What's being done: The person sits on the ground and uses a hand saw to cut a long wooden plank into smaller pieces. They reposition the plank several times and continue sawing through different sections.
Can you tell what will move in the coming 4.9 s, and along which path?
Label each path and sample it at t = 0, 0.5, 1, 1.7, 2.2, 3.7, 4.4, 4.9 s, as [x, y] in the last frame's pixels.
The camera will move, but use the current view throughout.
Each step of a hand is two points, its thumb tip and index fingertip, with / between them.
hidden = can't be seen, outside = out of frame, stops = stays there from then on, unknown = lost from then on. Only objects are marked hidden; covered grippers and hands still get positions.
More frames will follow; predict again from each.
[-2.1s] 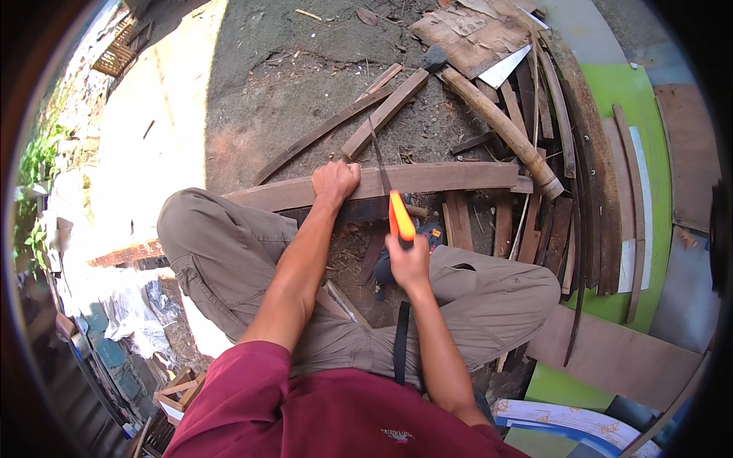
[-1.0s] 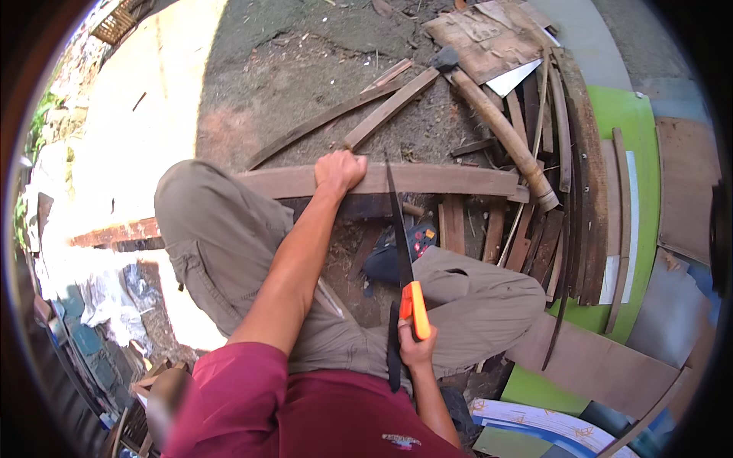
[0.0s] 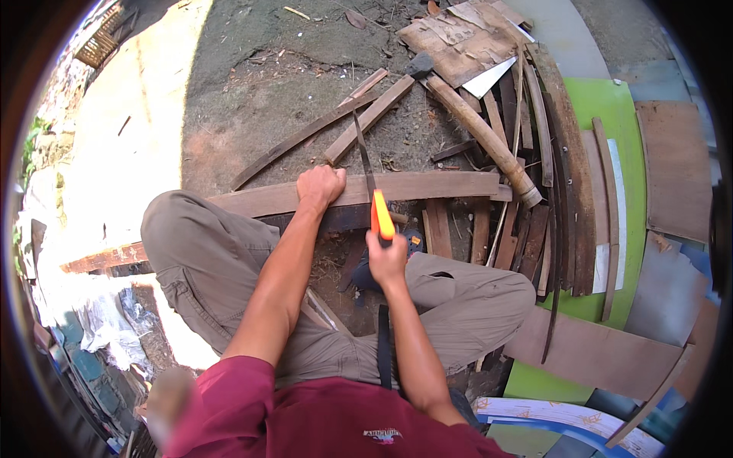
hand saw with orange handle: [373, 191] [371, 183] [372, 185] [394, 281] [396, 286] [382, 182] [393, 261] [386, 215]
left hand: [339, 169]/[325, 179] [355, 192]/[326, 176] [342, 211]/[324, 185] stops
right hand: [372, 245]/[374, 251] [365, 218]/[368, 224] [365, 225]/[366, 226] [393, 328]/[394, 334] [393, 328]/[392, 332] [376, 235]/[377, 247] [391, 309]/[390, 312] [385, 270]/[386, 281]

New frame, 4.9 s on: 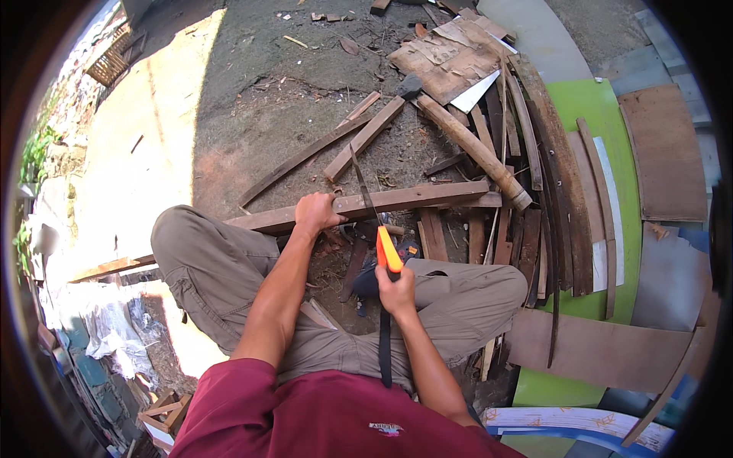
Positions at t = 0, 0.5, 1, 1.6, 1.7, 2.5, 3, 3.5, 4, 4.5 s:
hand saw with orange handle: [378, 222] [368, 204] [374, 251] [380, 260] [382, 262] [415, 265] [402, 262] [404, 264] [405, 266] [408, 273]
long light-brown wooden plank: [348, 207] [343, 201] [343, 194] [340, 195] [338, 195] [334, 218] [336, 222] [337, 220] [353, 208] [345, 202]
left hand: [342, 221]/[328, 203] [344, 218]/[328, 201] [338, 209]/[325, 189] [339, 210]/[323, 183] [337, 211]/[322, 186] [330, 234]/[333, 207] [336, 241]/[338, 214] [333, 230]/[336, 208] [332, 224]/[336, 202] [335, 213]/[329, 192]
right hand: [379, 273]/[380, 283] [365, 254]/[368, 264] [369, 302]/[370, 305] [376, 294]/[381, 304] [381, 296]/[384, 306] [414, 304]/[406, 304] [405, 298]/[402, 298] [406, 298]/[402, 298] [402, 299]/[401, 295] [403, 309]/[404, 306]

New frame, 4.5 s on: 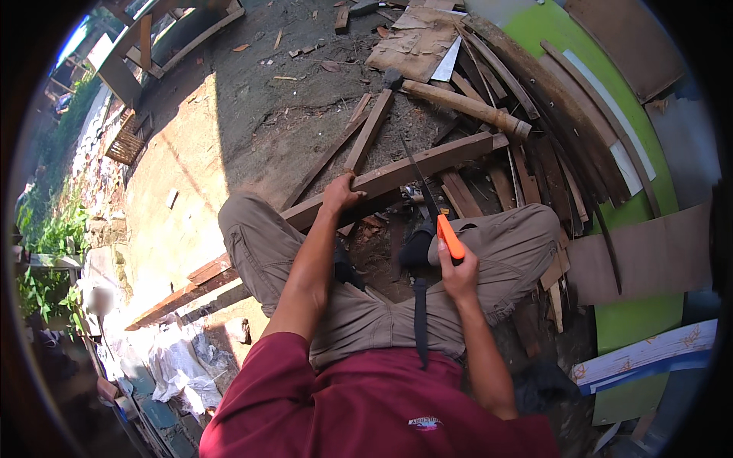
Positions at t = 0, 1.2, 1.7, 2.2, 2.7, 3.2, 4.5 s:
hand saw with orange handle: [434, 210] [411, 224] [411, 216] [410, 222] [403, 211] [389, 179] [411, 218]
right hand: [440, 243]/[442, 245] [421, 261]/[428, 263] [420, 242]/[425, 244] [418, 244]/[419, 245] [410, 230]/[412, 232] [402, 212]/[405, 214] [425, 244]/[428, 248]

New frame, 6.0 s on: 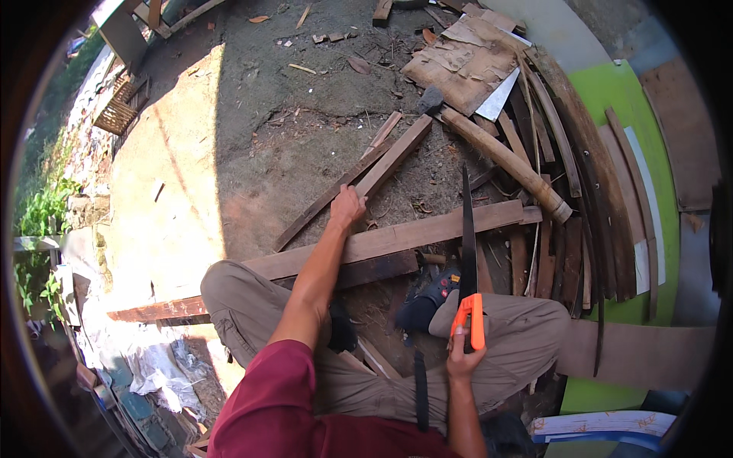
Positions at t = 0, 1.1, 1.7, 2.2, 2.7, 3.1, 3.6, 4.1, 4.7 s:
hand saw with orange handle: [470, 278] [416, 294] [426, 311] [425, 319] [404, 237] [421, 280] [432, 315] [432, 320] [417, 288]
short light-brown wood piece: [393, 157] [310, 163] stops
left hand: [365, 198]/[352, 194] [362, 239]/[345, 225] [364, 245]/[347, 231] [364, 248]/[347, 234] unknown
right hand: [458, 326]/[453, 334] [416, 342]/[420, 344] [430, 350]/[431, 351] [427, 350]/[426, 350] [406, 275]/[408, 281] [427, 326]/[429, 332] [434, 357]/[435, 361] [433, 369]/[433, 377] [415, 329]/[415, 328]

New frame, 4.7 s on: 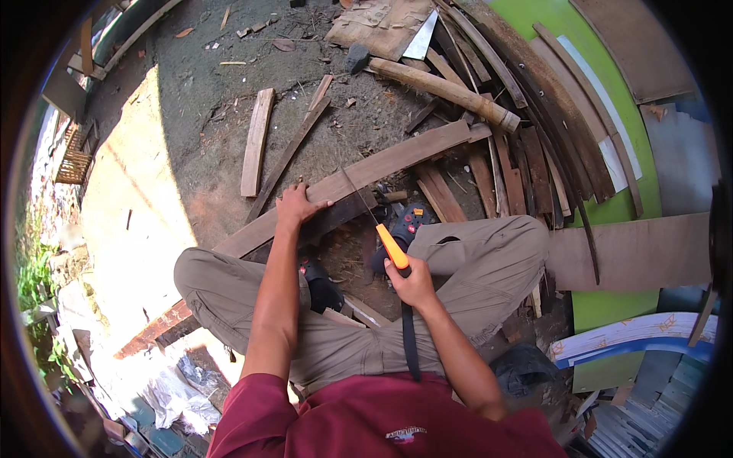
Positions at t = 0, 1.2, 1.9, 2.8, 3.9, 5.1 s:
hand saw with orange handle: [377, 222] [391, 238] [369, 192] [358, 189] [383, 228] [366, 208]
long light-brown wooden plank: [332, 188] [326, 198] [337, 198] [329, 198] [322, 193] [315, 190]
left hand: [328, 202]/[302, 190] [324, 214]/[307, 206] [330, 216]/[312, 206] [327, 210]/[306, 198] [322, 209]/[299, 200] [318, 203]/[297, 191]
right hand: [386, 264]/[388, 263] [404, 278]/[409, 283] [382, 223]/[388, 232] [376, 225]/[381, 231] [396, 259]/[398, 261] [378, 239]/[381, 243]

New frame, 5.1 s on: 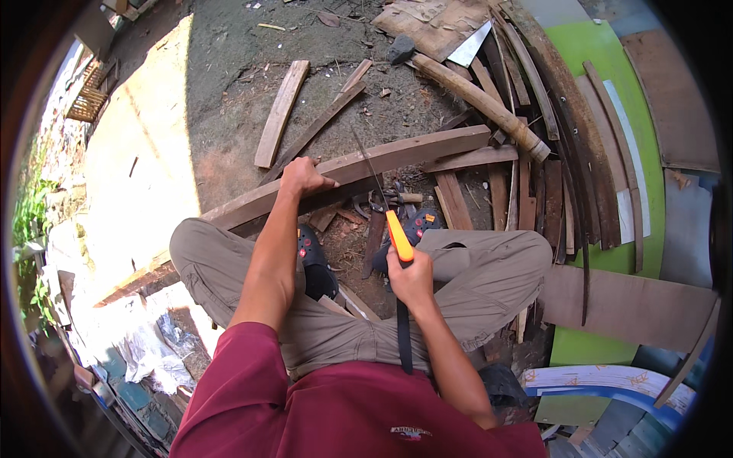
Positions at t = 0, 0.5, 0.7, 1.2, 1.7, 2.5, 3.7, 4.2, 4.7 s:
hand saw with orange handle: [387, 207] [410, 243] [411, 255] [415, 269] [412, 269] [416, 257] [413, 240] [400, 217] [399, 222]
long light-brown wooden plank: [336, 174] [339, 171] [337, 163] [349, 180] [352, 179] [334, 184] [344, 176] [341, 170] [348, 165]
left hand: [337, 188]/[317, 170] [337, 188]/[317, 171] [333, 182]/[310, 170] [338, 196]/[321, 181] [332, 200]/[325, 185] [338, 203]/[318, 171] [364, 191]/[346, 172] [358, 181]/[339, 162] [353, 179]/[334, 158]
right hand: [392, 241]/[393, 245] [420, 288]/[421, 288] [419, 307]/[420, 307] [416, 322]/[424, 309] [410, 318]/[417, 315] [419, 305]/[422, 293] [418, 290]/[421, 290] [404, 259]/[410, 263] [392, 268]/[403, 247]

